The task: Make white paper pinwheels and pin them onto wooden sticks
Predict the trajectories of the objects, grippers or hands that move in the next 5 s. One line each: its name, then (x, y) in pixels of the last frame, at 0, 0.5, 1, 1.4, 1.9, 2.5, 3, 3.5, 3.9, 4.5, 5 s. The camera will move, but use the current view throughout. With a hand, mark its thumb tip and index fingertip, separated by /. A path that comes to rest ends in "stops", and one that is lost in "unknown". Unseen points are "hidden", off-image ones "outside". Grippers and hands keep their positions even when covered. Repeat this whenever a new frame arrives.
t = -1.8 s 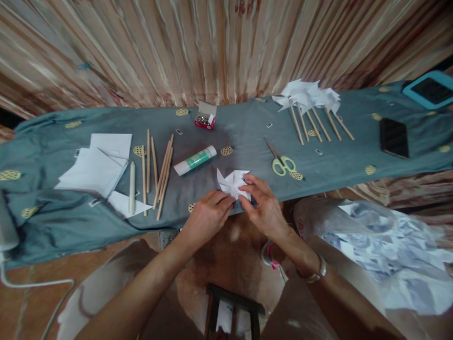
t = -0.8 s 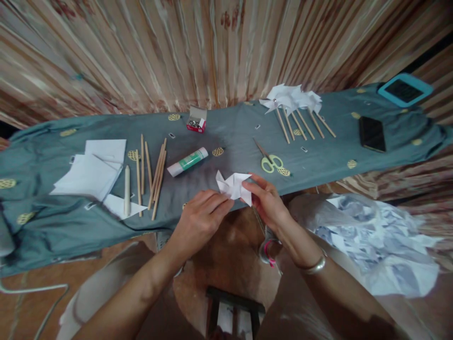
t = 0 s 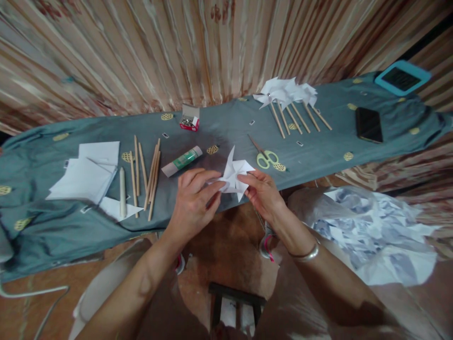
white paper pinwheel: (234, 176) (233, 173) (233, 174) (232, 174) (231, 175) (232, 175) (226, 184) (221, 186) (206, 177) (199, 178) (196, 179)
left hand: (222, 192)/(228, 186) (227, 186)/(226, 186) (225, 184)/(223, 185) (223, 183)/(223, 184) (224, 184)/(223, 186) (226, 183)/(217, 172) (223, 187)/(222, 189) (221, 187)/(219, 187) (209, 180)/(206, 177) (201, 183)/(199, 181) (198, 184)/(196, 184)
right hand: (237, 176)/(241, 173) (235, 177)/(242, 181) (233, 178)/(238, 177) (232, 177)/(236, 178) (232, 179)/(239, 180) (233, 179)/(237, 168) (225, 188)/(233, 170) (221, 189)/(231, 166) (220, 192)/(222, 190) (207, 189)/(211, 191) (204, 190)/(209, 192)

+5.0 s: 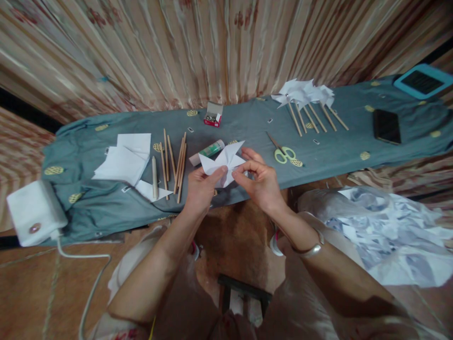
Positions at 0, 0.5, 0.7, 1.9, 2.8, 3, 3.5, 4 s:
white paper pinwheel: (226, 164) (226, 164) (224, 163) (225, 165) (215, 160) (214, 157) (210, 154) (208, 152)
left hand: (229, 167)/(224, 169) (229, 168)/(225, 171) (228, 166)/(224, 169) (228, 168)/(224, 168) (217, 161)/(215, 160) (215, 158)/(214, 159) (211, 154)/(212, 157) (209, 152)/(210, 155)
right hand: (232, 174)/(236, 176) (233, 175)/(236, 177) (232, 174)/(235, 177) (226, 170)/(232, 156) (239, 144)/(239, 146) (230, 144)/(233, 147) (212, 115)/(212, 120) (210, 120)/(209, 119)

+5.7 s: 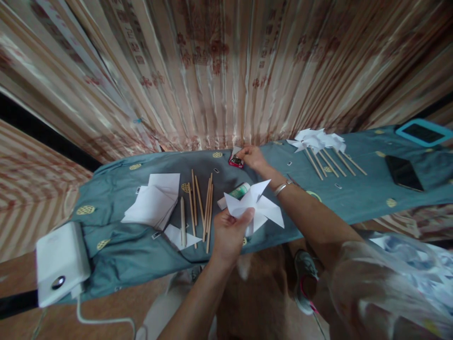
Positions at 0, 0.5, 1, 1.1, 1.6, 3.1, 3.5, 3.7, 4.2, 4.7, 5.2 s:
white paper pinwheel: (253, 207) (251, 205) (254, 204) (254, 203) (253, 204) (288, 210) (287, 211) (286, 212) (287, 213) (289, 213) (292, 215)
metal thumbtack: hidden hidden hidden (244, 153) (279, 201) (295, 217) (291, 214) (291, 215) (291, 215) (293, 215) (295, 219)
left hand: (258, 209)/(252, 209) (255, 210)/(249, 207) (260, 207)/(252, 205) (259, 207)/(251, 204) (259, 206)/(250, 204) (296, 213)/(286, 210) (297, 215)/(288, 213) (295, 215)/(286, 212) (295, 216)/(285, 213) (301, 220)/(287, 213) (301, 221)/(288, 217)
right hand: (235, 155)/(239, 157) (246, 154)/(247, 156) (236, 154)/(241, 158) (241, 154)/(244, 159) (283, 199)/(281, 201) (297, 219)/(297, 221) (295, 218)/(295, 217) (295, 218)/(293, 217) (294, 219)/(293, 217) (295, 218)/(294, 216) (302, 220)/(299, 193)

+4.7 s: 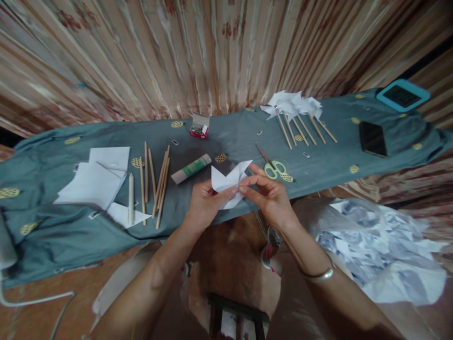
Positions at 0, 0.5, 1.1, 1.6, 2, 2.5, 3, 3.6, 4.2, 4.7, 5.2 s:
white paper pinwheel: (234, 184) (237, 186) (238, 186) (237, 186) (236, 186) (235, 186) (233, 186) (233, 189) (226, 202) (212, 207) (225, 192)
metal thumbtack: (239, 186) (240, 190) (239, 188) (239, 187) (237, 187) (236, 188) (234, 188) (234, 191) (227, 203) (212, 209) (227, 192)
left hand: (243, 190)/(235, 185) (243, 191)/(236, 189) (241, 189)/(234, 188) (240, 188)/(235, 186) (240, 188)/(235, 187) (241, 189)/(233, 186) (237, 189)/(231, 184) (237, 194)/(231, 187) (232, 209)/(225, 201) (218, 214)/(212, 204) (156, 182)/(161, 175)
right hand: (239, 189)/(241, 187) (241, 190)/(250, 163) (240, 188)/(249, 164) (239, 187)/(248, 166) (239, 187)/(246, 167) (237, 189)/(243, 171) (235, 189)/(239, 175) (233, 192)/(238, 175) (227, 206)/(234, 184) (211, 213)/(216, 194) (227, 194)/(231, 181)

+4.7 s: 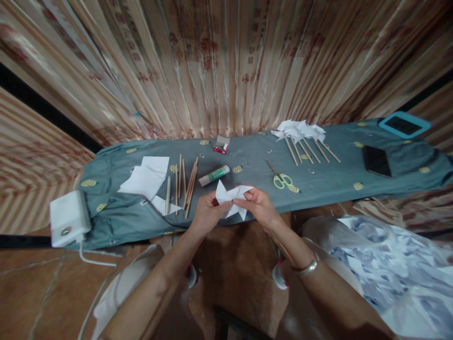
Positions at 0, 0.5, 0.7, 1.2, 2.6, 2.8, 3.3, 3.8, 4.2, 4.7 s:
white paper pinwheel: (233, 199) (243, 189) (246, 189) (252, 187) (236, 210) (236, 209) (233, 207) (230, 204) stops
metal thumbtack: (233, 200) (244, 189) (247, 189) (254, 187) hidden hidden hidden hidden hidden hidden
wooden stick: (191, 184) (191, 184) (192, 183) (185, 185) (233, 223) (233, 228) (235, 230) stops
left hand: (237, 204)/(232, 198) (190, 181)/(192, 178) (190, 184)/(192, 181) (188, 183)/(188, 178) (233, 225)/(234, 235) (234, 225)/(234, 229) (234, 227)/(237, 234) stops
right hand: (233, 201)/(236, 191) (244, 189)/(247, 182) (248, 189)/(250, 181) (254, 187)/(256, 180) (240, 209)/(241, 198) (241, 210)/(241, 198) (242, 209)/(238, 197) (241, 206)/(233, 192) stops

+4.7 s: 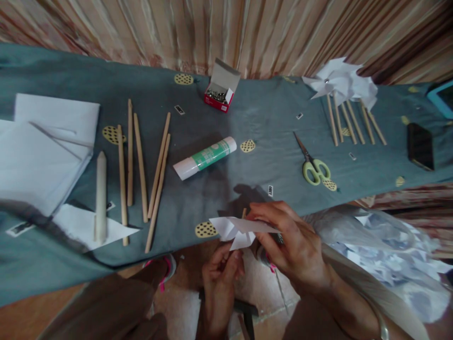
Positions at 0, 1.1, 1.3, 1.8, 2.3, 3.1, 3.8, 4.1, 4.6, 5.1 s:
white paper pinwheel: (240, 230) (241, 226) (242, 218) (235, 206) (237, 206) (237, 207) (239, 204) (239, 204) (237, 204) hidden
metal thumbtack: hidden hidden (246, 216) (239, 205) hidden hidden hidden hidden hidden hidden
wooden stick: (237, 252) (237, 250) (237, 251) (243, 268) (246, 300) (248, 295) (248, 282) (250, 281) (250, 277) (250, 283)
left hand: (237, 251)/(240, 247) (237, 250)/(239, 254) (239, 251)/(240, 252) (249, 262)/(240, 249) (260, 295)/(246, 269) (263, 296)/(248, 265) (260, 283)/(250, 261) (262, 281)/(249, 260) (261, 278)/(250, 259) (263, 285)/(249, 260)
right hand: (259, 226)/(250, 206) (253, 218)/(251, 200) (250, 215)/(247, 199) (239, 208)/(235, 196) (239, 210)/(233, 199) (241, 211)/(240, 198) (244, 210)/(248, 198) (243, 210)/(249, 199) (241, 208)/(246, 197) unknown

